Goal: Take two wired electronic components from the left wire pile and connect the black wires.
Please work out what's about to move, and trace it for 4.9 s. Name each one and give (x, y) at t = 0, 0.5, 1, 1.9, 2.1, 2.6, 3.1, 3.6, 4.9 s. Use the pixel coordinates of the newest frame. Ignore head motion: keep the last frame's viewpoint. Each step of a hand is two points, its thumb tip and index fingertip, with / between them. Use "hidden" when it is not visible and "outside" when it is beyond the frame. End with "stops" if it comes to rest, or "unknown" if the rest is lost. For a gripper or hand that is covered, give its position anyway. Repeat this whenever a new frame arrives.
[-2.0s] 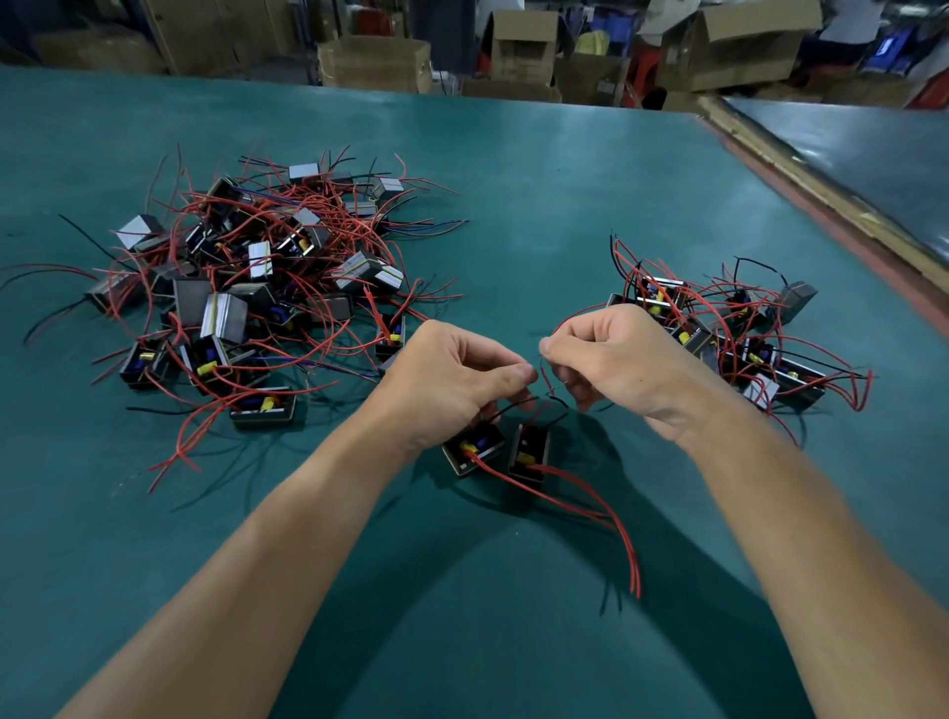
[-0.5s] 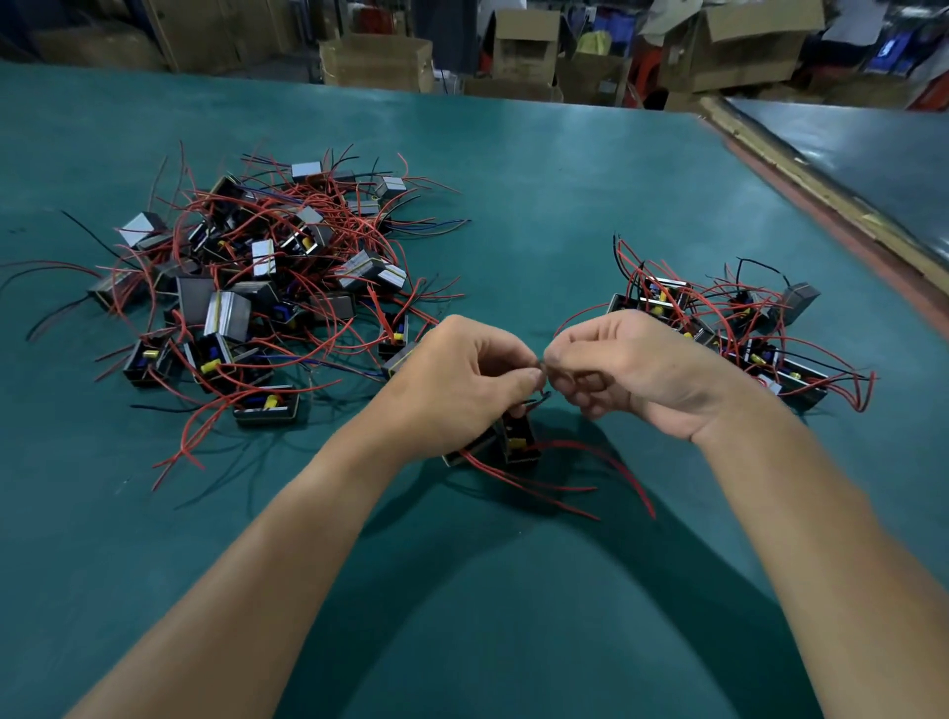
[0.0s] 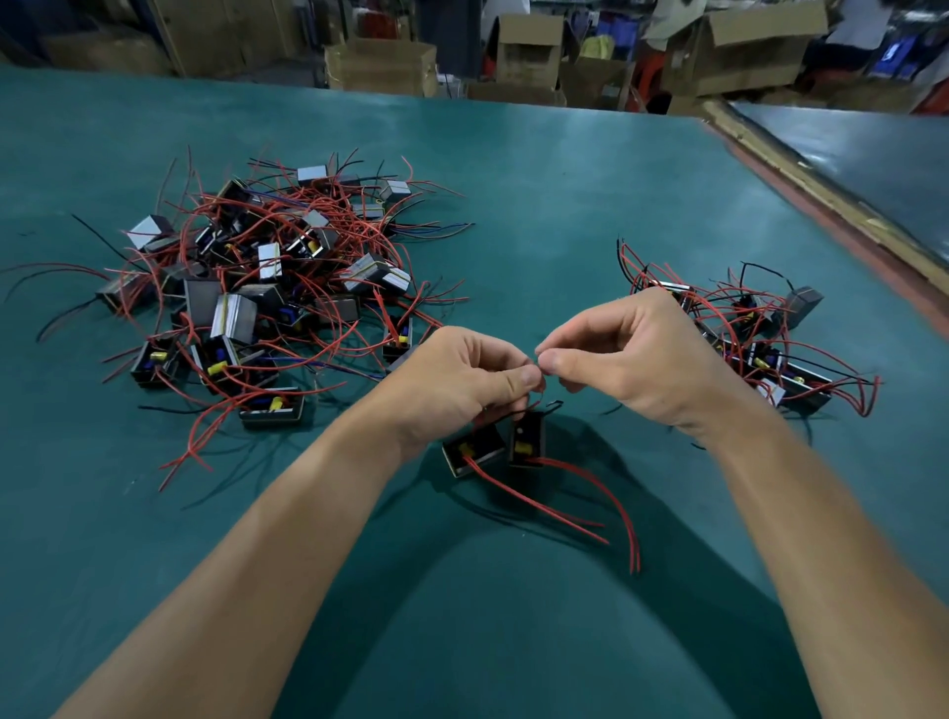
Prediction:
black electronic module with red wires: (473, 451) (476, 440) (474, 449) (470, 453) (471, 460) (475, 452) (468, 441) (458, 410) (701, 225)
black electronic module with red wires: (526, 436) (525, 436) (526, 432) (519, 434) (517, 437) (521, 431) (512, 419) (503, 411) (749, 242)
left hand: (538, 374)/(538, 396) (540, 368)/(539, 387) (533, 368)/(535, 389) (532, 380)/(531, 403) (538, 389)/(536, 406) (538, 351)/(527, 386) (495, 315)/(494, 332) (484, 294)/(481, 302) (490, 290)/(474, 295)
right hand: (540, 357)/(540, 363) (539, 350)/(550, 345) (537, 359)/(532, 353) (535, 374)/(543, 393) (552, 378)/(562, 402) (542, 339)/(550, 368) (548, 425)/(496, 390) (475, 446)/(478, 397) (717, 224)/(729, 229)

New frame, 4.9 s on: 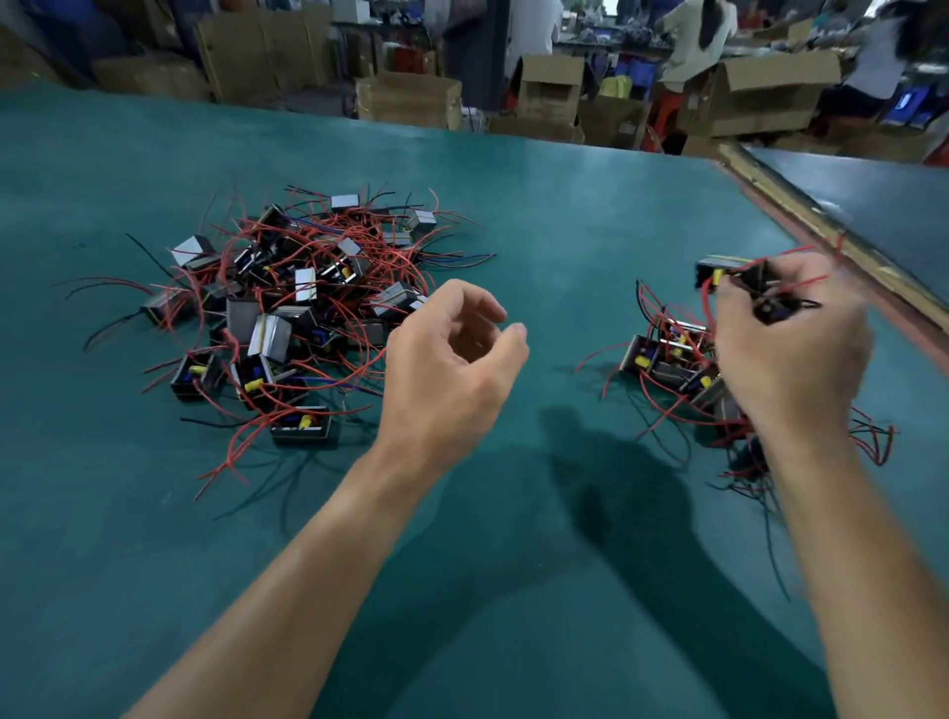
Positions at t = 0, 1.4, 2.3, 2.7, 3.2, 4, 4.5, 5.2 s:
black electronic module with red wires: (722, 274) (737, 329) stops
black electronic module with red wires: (768, 293) (770, 343) stops
black module with blue, red and black wires: hidden (555, 424) (495, 400) (522, 371) (540, 354) (549, 376) (553, 386) (500, 445)
gray-black module with red and black wires: hidden (510, 447) (576, 445) (603, 428) (622, 418) (638, 431) (659, 435) (613, 453)
left hand: (520, 328)/(504, 331) (514, 353)/(525, 340) (467, 362)/(457, 287) (513, 373)/(472, 289) (457, 339)/(423, 231) (462, 376)/(466, 320) (477, 297)/(530, 349) (524, 410)/(512, 415)
right hand: (737, 274)/(748, 279) (504, 468)/(493, 425) (542, 359)/(535, 385) (590, 329)/(571, 349) (611, 309)/(594, 335) (607, 321)/(594, 349) (602, 326)/(599, 352) (580, 375)/(567, 381)

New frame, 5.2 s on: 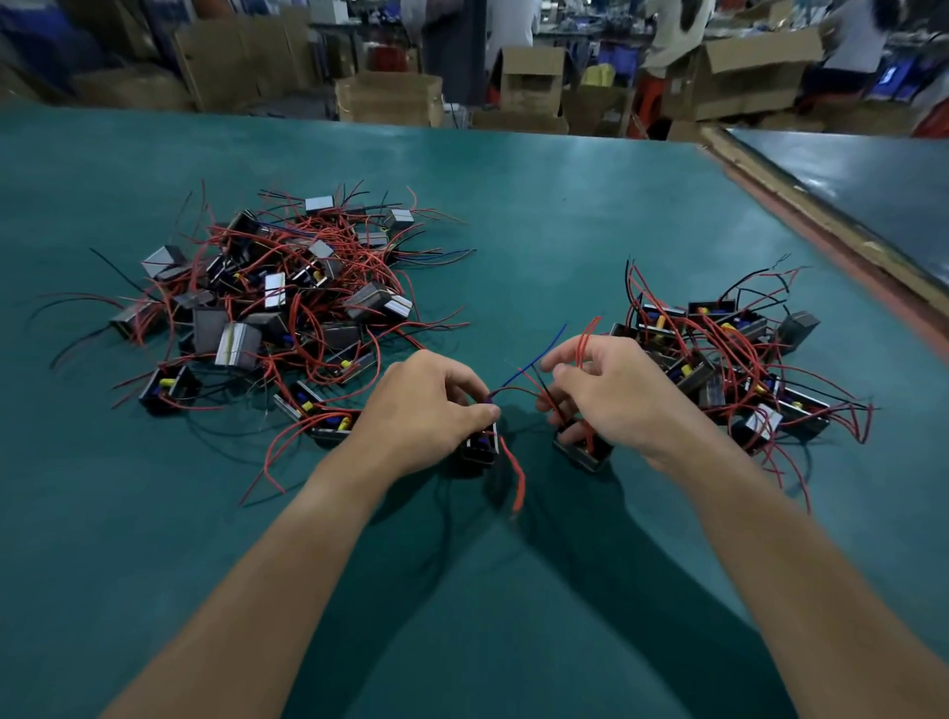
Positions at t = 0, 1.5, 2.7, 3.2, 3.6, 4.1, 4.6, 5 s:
black module with blue, red and black wires: (477, 443) (456, 479) (440, 488) (439, 485) (440, 485) (438, 442) (438, 435) (442, 431)
gray-black module with red and black wires: (584, 446) (623, 434) (582, 457) (563, 461) (563, 461) (563, 461) (577, 440) (577, 444)
left hand: (501, 406)/(489, 412) (522, 410)/(517, 397) (485, 355)/(514, 380) (474, 347)/(500, 361) (483, 369)/(489, 355) (429, 318)/(440, 316) (427, 340)/(442, 332) (433, 339)/(414, 310)
right hand: (557, 367)/(543, 374) (574, 330)/(564, 358) (564, 357)/(545, 367) (592, 307)/(605, 289) (503, 404)/(490, 402) (518, 392)/(506, 384) (581, 372)/(590, 394) (562, 404)/(574, 425)

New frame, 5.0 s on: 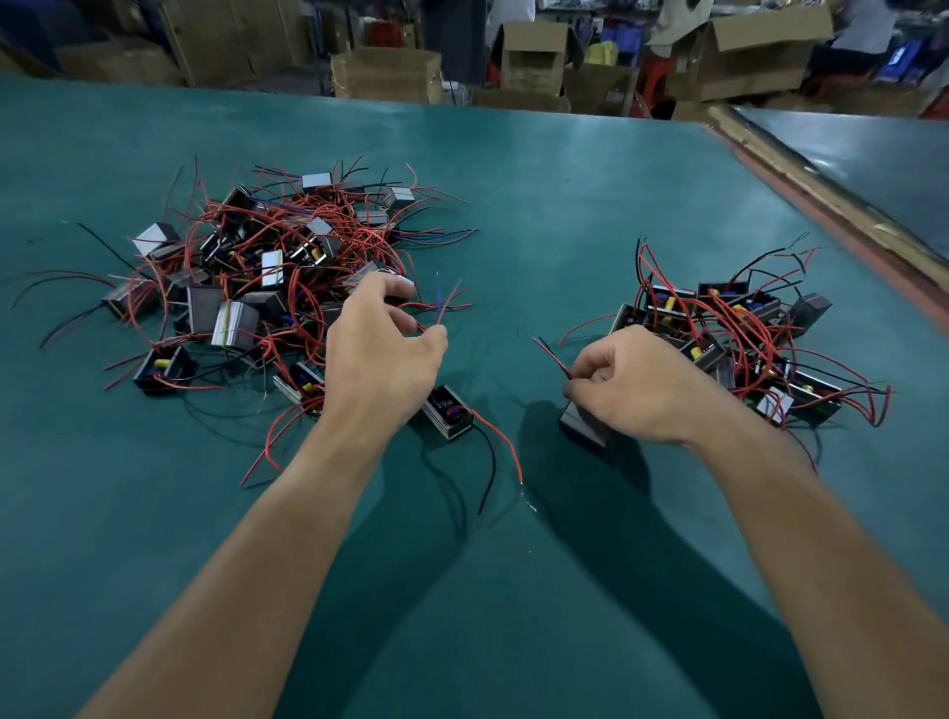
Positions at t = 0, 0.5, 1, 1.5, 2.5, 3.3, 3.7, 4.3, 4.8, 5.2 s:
gray-black module with red and black wires: (586, 426) (583, 406) (625, 431) (593, 428) (592, 433) (590, 437) (587, 442) (587, 450) (589, 435) (589, 437)
left hand: (437, 318)/(417, 288) (488, 420)/(518, 422) (501, 382)/(504, 370) (475, 365)/(485, 365) (492, 341)/(513, 333) (510, 338)/(521, 348) (518, 345)/(521, 357) (521, 350)/(528, 338) (517, 352)/(526, 374) (516, 353)/(520, 372)
right hand: (568, 385)/(581, 407) (562, 339)/(560, 356) (584, 361)/(585, 378) (556, 378)/(550, 378) (564, 349)/(557, 357) (533, 357)/(544, 380) (529, 356)/(533, 345) (531, 360)/(531, 368) (529, 353)/(533, 358) (540, 352)/(547, 362)

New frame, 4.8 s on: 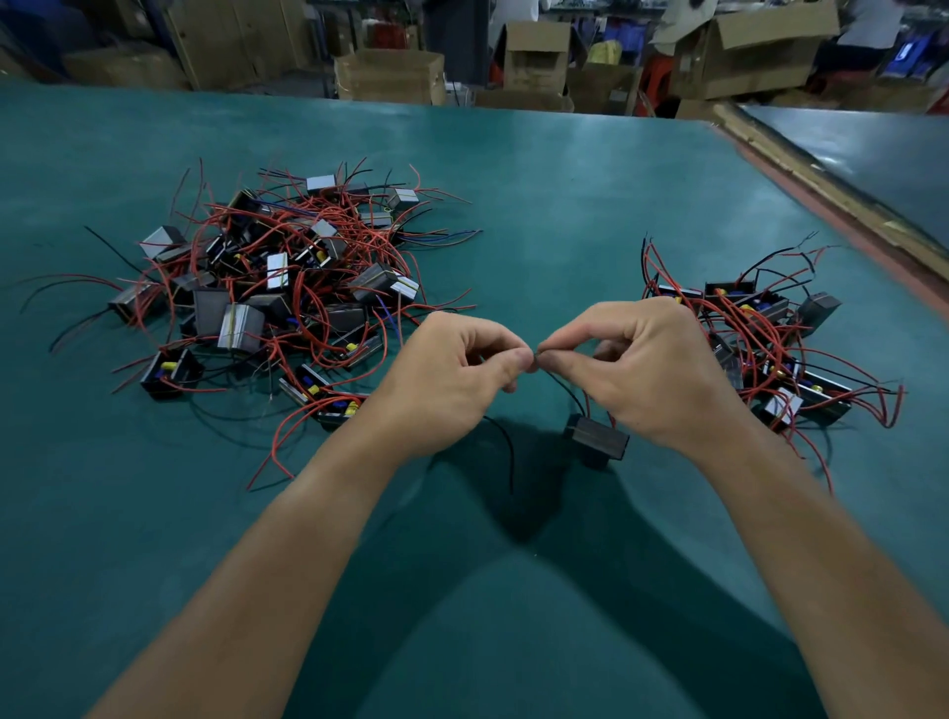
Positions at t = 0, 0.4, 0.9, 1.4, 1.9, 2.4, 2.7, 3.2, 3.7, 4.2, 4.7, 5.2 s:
gray-black module with red and black wires: (596, 437) (595, 439) (593, 449) (595, 448) (590, 446) (587, 414) (588, 431) (583, 471) (573, 468) stops
left hand: (522, 353)/(532, 376) (521, 354)/(526, 374) (518, 358)/(523, 375) (520, 350)/(528, 368) (508, 342)/(516, 365) (462, 319)/(474, 337) (492, 333)/(520, 349) (502, 351)/(525, 354) (525, 365)/(541, 374) (548, 375)/(558, 374) (558, 371)/(558, 388) (544, 376)/(544, 389)
right hand: (534, 355)/(539, 359) (545, 354)/(553, 364) (555, 367)/(543, 373) (537, 368)/(545, 364) (563, 345)/(559, 357) (614, 319)/(605, 318) (568, 335)/(559, 362) (554, 358)/(546, 361) (547, 349)/(555, 351) (542, 356)/(546, 360) (555, 347)/(564, 366) (553, 362)/(538, 363)

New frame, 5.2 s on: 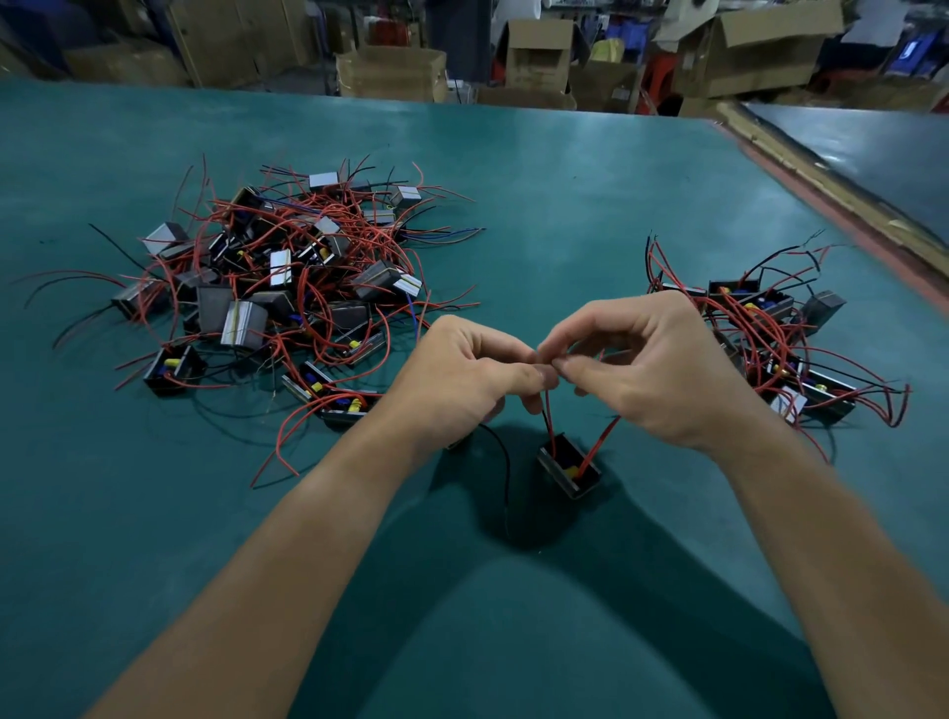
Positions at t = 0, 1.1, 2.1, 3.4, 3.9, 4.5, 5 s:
gray-black module with red and black wires: (569, 465) (568, 465) (568, 467) (563, 462) (563, 463) (548, 457) (546, 454)
left hand: (546, 374)/(547, 387) (541, 373)/(541, 388) (542, 379)/(543, 394) (534, 362)/(539, 377) (551, 369)/(549, 386) (543, 365)/(545, 376) (532, 355)/(533, 371)
right hand: (556, 360)/(541, 361) (553, 344)/(566, 382) (549, 359)/(559, 379) (547, 357)/(548, 373) (556, 373)/(574, 395) (552, 341)/(571, 377) (543, 362)/(547, 367)

